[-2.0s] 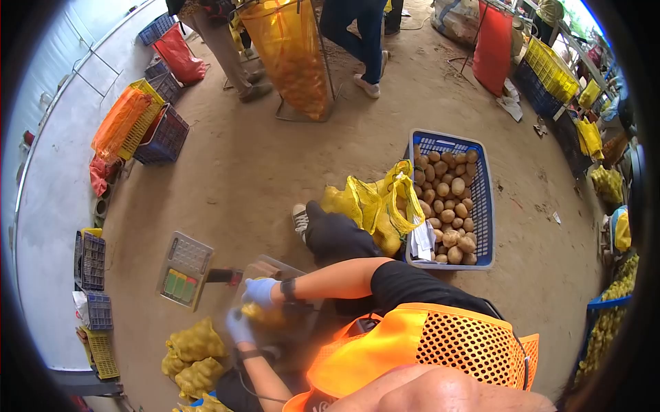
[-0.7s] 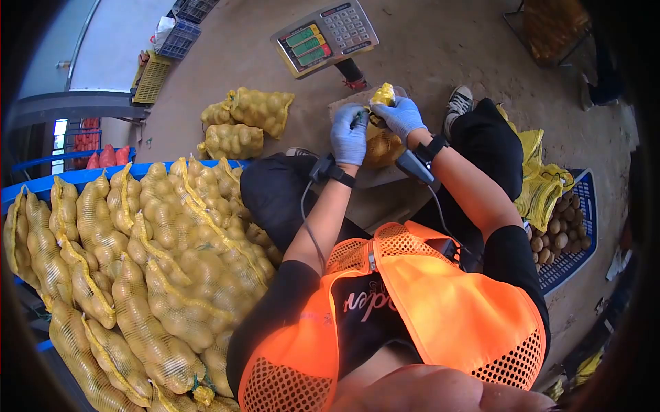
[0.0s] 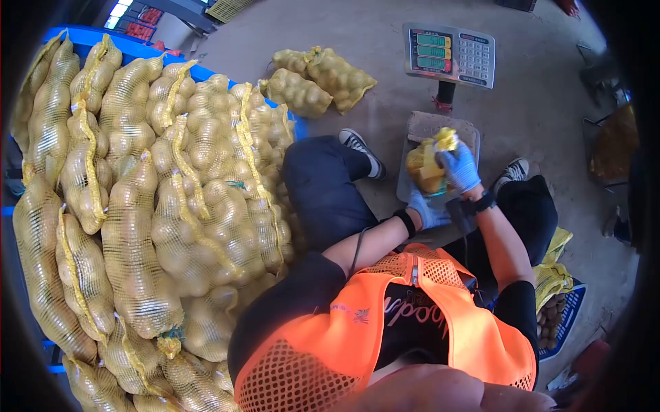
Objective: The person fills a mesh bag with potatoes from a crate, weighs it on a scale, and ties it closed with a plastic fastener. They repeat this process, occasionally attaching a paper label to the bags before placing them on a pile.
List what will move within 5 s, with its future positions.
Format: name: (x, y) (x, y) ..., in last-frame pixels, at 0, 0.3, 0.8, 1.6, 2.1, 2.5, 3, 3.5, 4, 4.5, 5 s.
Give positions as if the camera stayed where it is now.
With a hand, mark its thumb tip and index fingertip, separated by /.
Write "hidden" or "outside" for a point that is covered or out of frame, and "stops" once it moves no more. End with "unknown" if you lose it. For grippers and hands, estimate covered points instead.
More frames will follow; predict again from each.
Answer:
yellow mesh bag of potatoes: (428, 167) (372, 130) (315, 63) stops
yellow mesh bag of potatoes: (552, 250) (552, 250) (552, 250) (555, 211) (591, 182) (502, 166) (449, 155) (454, 163) (459, 157) (469, 154) (458, 149)
left hand: (424, 175)/(439, 184) (362, 139)/(384, 138) (283, 72)/(306, 64) (380, 98)/(390, 106) (393, 111)/(400, 119) (444, 164)/(464, 178) (416, 160)/(436, 174) (464, 146)/(449, 121) (441, 119)/(432, 110) (429, 97)/(428, 97) (426, 101)/(420, 104)
right hand: (439, 150)/(438, 153) (337, 173)/(341, 157) (544, 177)/(575, 173) (582, 201)/(579, 200) unknown

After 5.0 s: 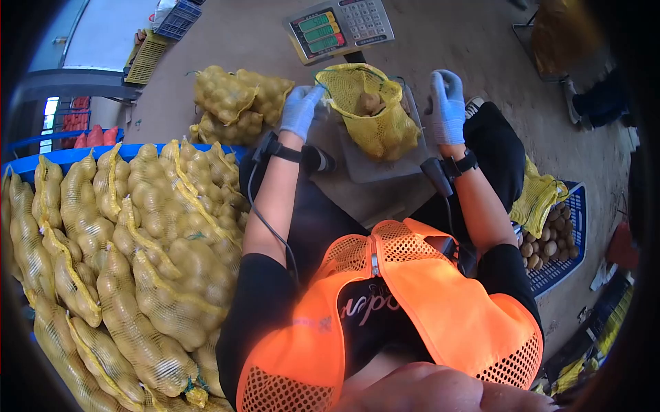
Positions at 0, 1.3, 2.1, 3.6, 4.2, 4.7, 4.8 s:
yellow mesh bag of potatoes: (375, 115) (373, 119) (375, 119) (376, 112) (366, 101) (378, 113) (375, 109)
left hand: (321, 86)/(319, 90) (295, 89)/(293, 85) (333, 91)/(331, 96) (324, 82)/(324, 86) (318, 87)/(324, 93) (349, 100)/(351, 106) (343, 99)/(345, 105)
right hand: (431, 77)/(431, 78) (509, 262)/(525, 263) (572, 203)/(548, 169) (469, 79)/(465, 66) (459, 291)/(453, 290) (476, 285)/(473, 290) (475, 285)/(472, 287)

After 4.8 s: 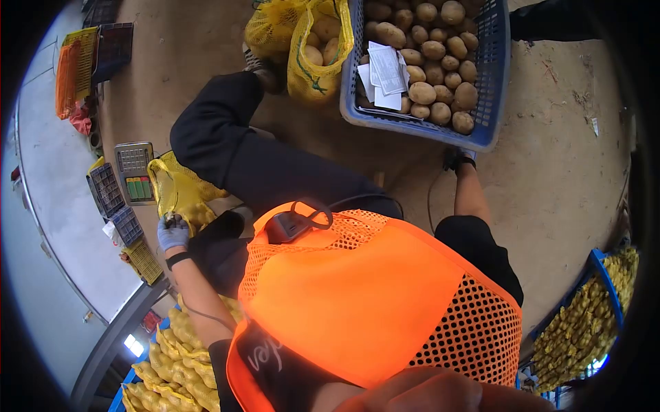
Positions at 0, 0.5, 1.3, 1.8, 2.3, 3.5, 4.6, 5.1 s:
yellow mesh bag of potatoes: (181, 188) (185, 184) (186, 190) (183, 191) (183, 213) (177, 202) (202, 173) (198, 176)
pair of potatoes: hidden hidden hidden (117, 158) (186, 195) hidden hidden hidden
left hand: (163, 216)/(167, 215) (160, 215)/(166, 213) (161, 220)/(163, 218) (160, 215)/(160, 207) (159, 230)/(159, 228) (155, 222)/(163, 220) (169, 228)/(177, 220) (170, 223)/(182, 218)
right hand: (455, 134)/(459, 138) (516, 104)/(513, 105) (418, 90)/(422, 72) (94, 147)/(103, 154) (172, 196)/(185, 196) (142, 207)/(145, 197) (444, 101)/(462, 74) (420, 87)/(426, 75)

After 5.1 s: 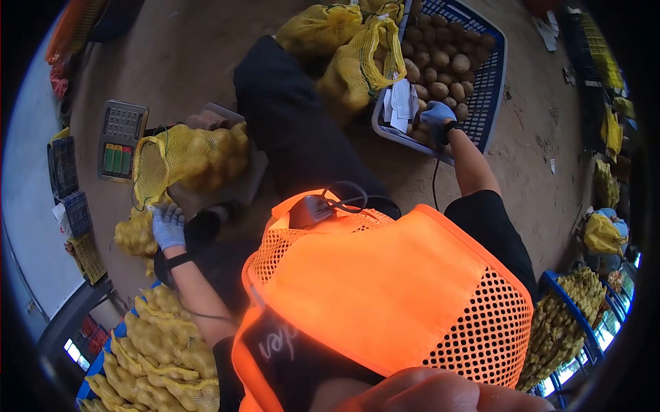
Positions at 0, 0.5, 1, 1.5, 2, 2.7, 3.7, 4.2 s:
yellow mesh bag of potatoes: (193, 160) (184, 166) (174, 182) (176, 174) (174, 172) (189, 153) (190, 153) (184, 156)
white paper label: (400, 103) (400, 103) (400, 103) (400, 103) (400, 103) (400, 103) (398, 102) (398, 63)
brown potato: (425, 123) (366, 46) hidden hidden hidden hidden hidden hidden
left hand: (152, 207)/(165, 204) (138, 199)/(148, 201) (136, 202)/(135, 192) (146, 191)/(153, 195) (125, 206)/(138, 202) (144, 202)/(153, 200) (157, 204)/(165, 203) (150, 206)/(159, 202)
right hand: (425, 117)/(429, 109) (371, 35)/(359, 28) (143, 187)/(144, 171) (139, 167)/(142, 157) (201, 11)/(202, 11) (419, 98)/(426, 97) (396, 93)/(404, 95) (408, 56)/(403, 54)

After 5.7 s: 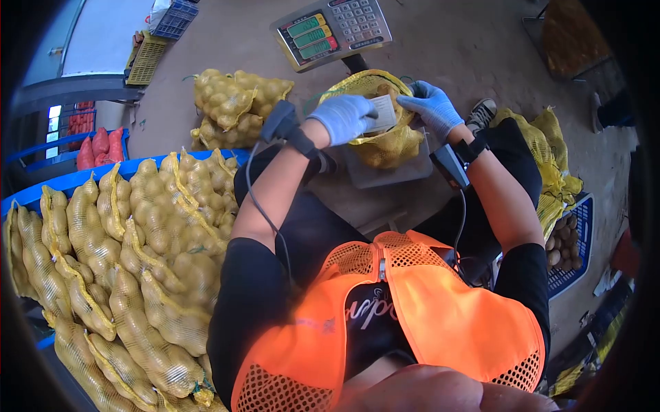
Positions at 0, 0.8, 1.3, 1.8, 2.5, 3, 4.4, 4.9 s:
yellow mesh bag of potatoes: (382, 129) (377, 127) (382, 135) (384, 158) (379, 118) (396, 123) (379, 141) (375, 137)
left hand: (364, 121)/(366, 114) (313, 95)/(312, 94) (388, 77)/(386, 76) (529, 24)/(513, 62) (398, 169)/(398, 163) (394, 174)/(394, 171) (354, 87)/(361, 93) (386, 153)/(383, 147)
right hand: (399, 99)/(400, 97) (418, 89)/(422, 82) (400, 98)/(408, 90) (366, 143)/(365, 111) (367, 111)/(365, 114) (360, 127)/(365, 116) (376, 129)/(366, 110) (379, 88)/(371, 104)

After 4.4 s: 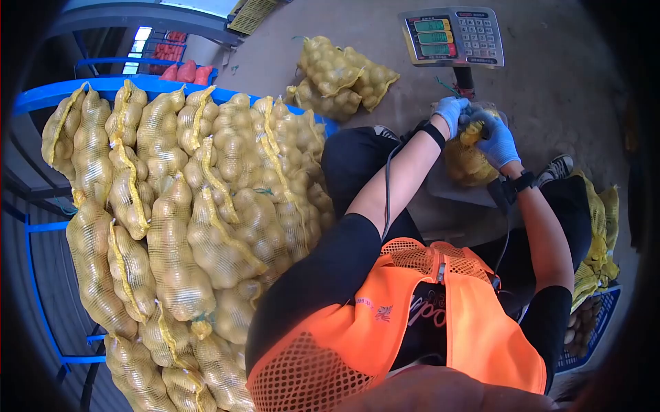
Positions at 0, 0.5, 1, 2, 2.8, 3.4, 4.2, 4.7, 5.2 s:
yellow mesh bag of potatoes: (471, 154) (477, 147) (472, 153) (470, 161) (470, 148) (449, 162) (330, 96) stops
yellow mesh bag of potatoes: (591, 216) (591, 216) (591, 216) (591, 216) (591, 216) (591, 216) (591, 216) (584, 206) (598, 166)
left hand: (465, 97)/(470, 104) (482, 162)/(482, 156) (466, 114)/(463, 111) (477, 134)/(483, 133) (479, 154)/(470, 159) (414, 168)/(443, 166) (319, 93)/(339, 88) (394, 93)/(408, 99) (401, 106)/(410, 113)
right hand: (477, 140)/(474, 119) (490, 103)/(479, 115) (483, 136)/(486, 109) (478, 119)/(478, 119) (481, 113)/(481, 111) (408, 161)/(415, 149) (573, 138)/(593, 137) (609, 215)/(609, 221) unknown

